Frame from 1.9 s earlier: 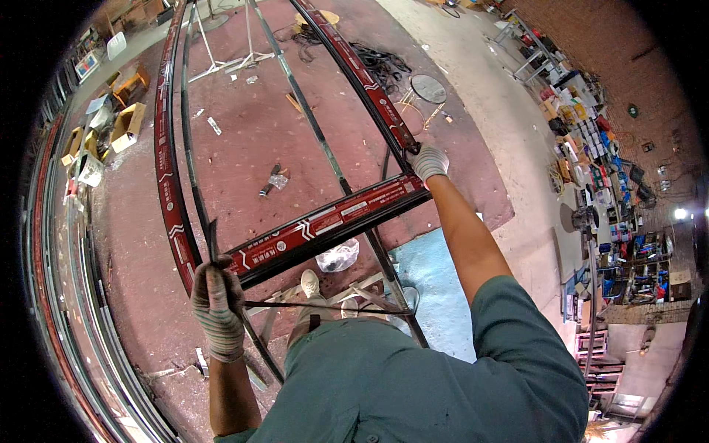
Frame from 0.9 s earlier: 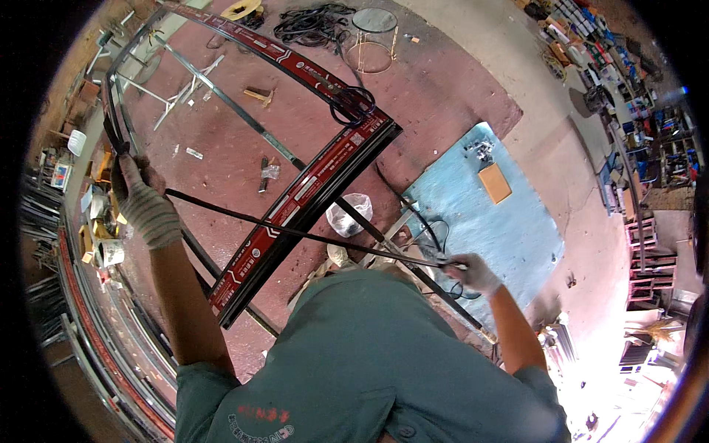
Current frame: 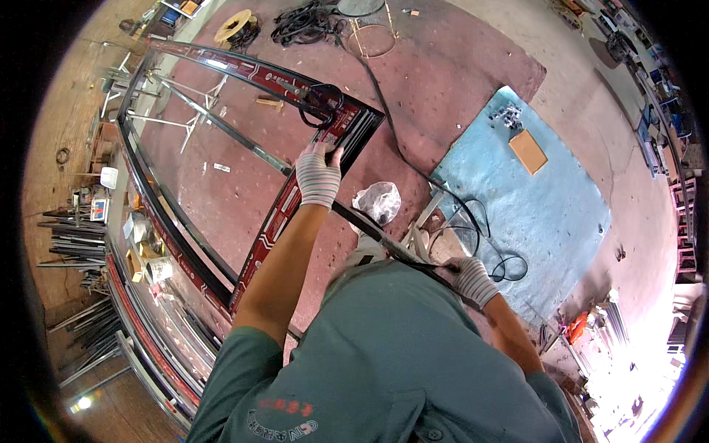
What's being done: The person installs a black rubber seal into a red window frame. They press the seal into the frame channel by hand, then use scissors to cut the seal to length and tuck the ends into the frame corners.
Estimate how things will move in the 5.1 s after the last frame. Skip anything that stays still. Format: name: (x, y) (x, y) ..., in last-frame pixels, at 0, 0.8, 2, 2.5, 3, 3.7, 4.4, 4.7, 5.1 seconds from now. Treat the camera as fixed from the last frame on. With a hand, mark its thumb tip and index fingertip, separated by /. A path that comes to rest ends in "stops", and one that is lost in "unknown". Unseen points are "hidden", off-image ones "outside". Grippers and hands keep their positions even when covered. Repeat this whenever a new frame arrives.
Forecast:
black rubber seal strip: (371, 235) (368, 232) (368, 230) (369, 232) (370, 237) (371, 241) (368, 235) (367, 235) (336, 219)
left hand: (338, 149)/(329, 149) (341, 146)/(323, 140) (339, 143)/(310, 130) (345, 136)/(309, 128) (351, 128)/(296, 117) (355, 126)/(296, 112) (343, 137)/(308, 142) (344, 137)/(311, 144) (319, 165)/(300, 161)
right hand: (438, 270)/(443, 268) (432, 269)/(438, 265) (435, 267)/(440, 264) (431, 265)/(437, 261) (431, 264)/(437, 261) (432, 266)/(437, 264) (432, 264)/(435, 260) (428, 263)/(433, 260) (371, 215)/(374, 206)

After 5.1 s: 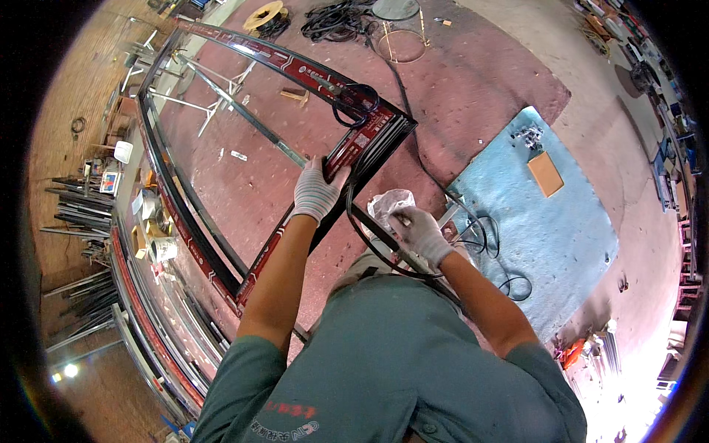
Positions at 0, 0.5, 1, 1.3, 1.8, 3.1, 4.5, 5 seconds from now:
black rubber seal strip: (357, 225) (356, 221) (361, 195) (359, 189) (361, 184) (367, 176) (373, 169) (417, 205)
left hand: (345, 169)/(325, 163) (334, 178)/(324, 174) (327, 182)/(323, 177) (327, 181)/(323, 177) (328, 184)/(322, 178) (328, 184)/(321, 178) (374, 260)/(367, 244) (383, 271)/(379, 258)
right hand: (392, 224)/(395, 215) (362, 174)/(367, 177) (364, 166)/(368, 173) (363, 168)/(365, 177) (367, 164)/(367, 171) (369, 159)/(371, 168) (355, 187)/(370, 161) (452, 262)/(449, 248)

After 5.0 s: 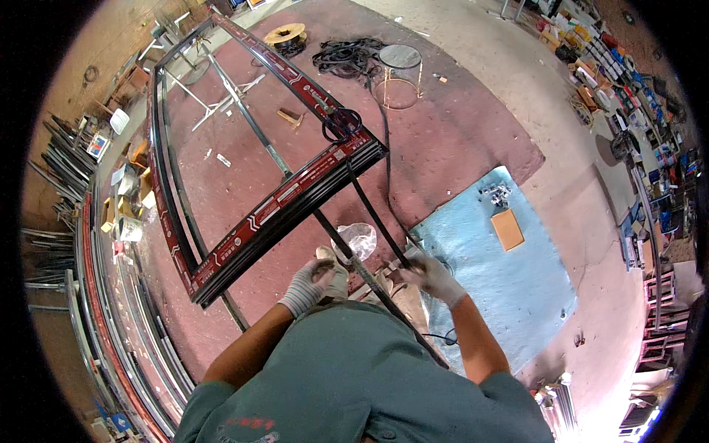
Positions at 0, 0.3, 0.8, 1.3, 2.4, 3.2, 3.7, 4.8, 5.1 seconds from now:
black rubber seal strip: (377, 219) (378, 236) (367, 297) (362, 268) (213, 320) (241, 286) (288, 242) (245, 338) (279, 321)
left hand: (334, 273)/(333, 263) (390, 270)/(401, 268) (282, 210)/(285, 225) (247, 188)/(250, 202) (162, 324)/(165, 314) (109, 315)/(116, 306) (109, 286)/(116, 296) (163, 367)/(159, 365) (180, 353)/(176, 351)
right hand: (400, 275)/(399, 265) (413, 312)/(408, 296) (469, 350)/(469, 343) (546, 325)/(551, 321) (208, 299)/(209, 290) (390, 241)/(386, 223) (590, 254)/(588, 239) (410, 289)/(407, 279) (358, 274)/(350, 253)

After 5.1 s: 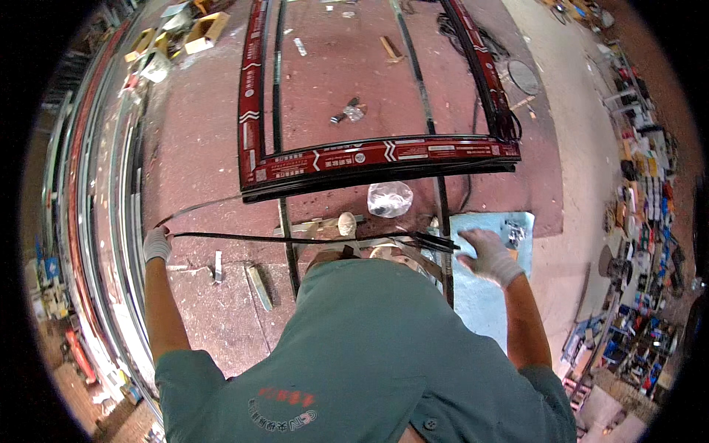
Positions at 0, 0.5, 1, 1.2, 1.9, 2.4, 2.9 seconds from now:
black rubber seal strip: (294, 239) (325, 225) (356, 232) (388, 243) (404, 227) (414, 228) (414, 228)
left hand: (170, 234)/(165, 230) (197, 205)/(200, 198) (393, 154)/(400, 145) (441, 190)/(439, 173) (454, 161)/(440, 154) (468, 158)/(462, 150) (468, 159)/(467, 146)
right hand: (460, 259)/(460, 236) (426, 221)/(435, 200) (433, 221)/(448, 210) (432, 237)/(449, 226) (451, 229)/(459, 220) (504, 161)/(512, 152) (498, 166)/(507, 151)

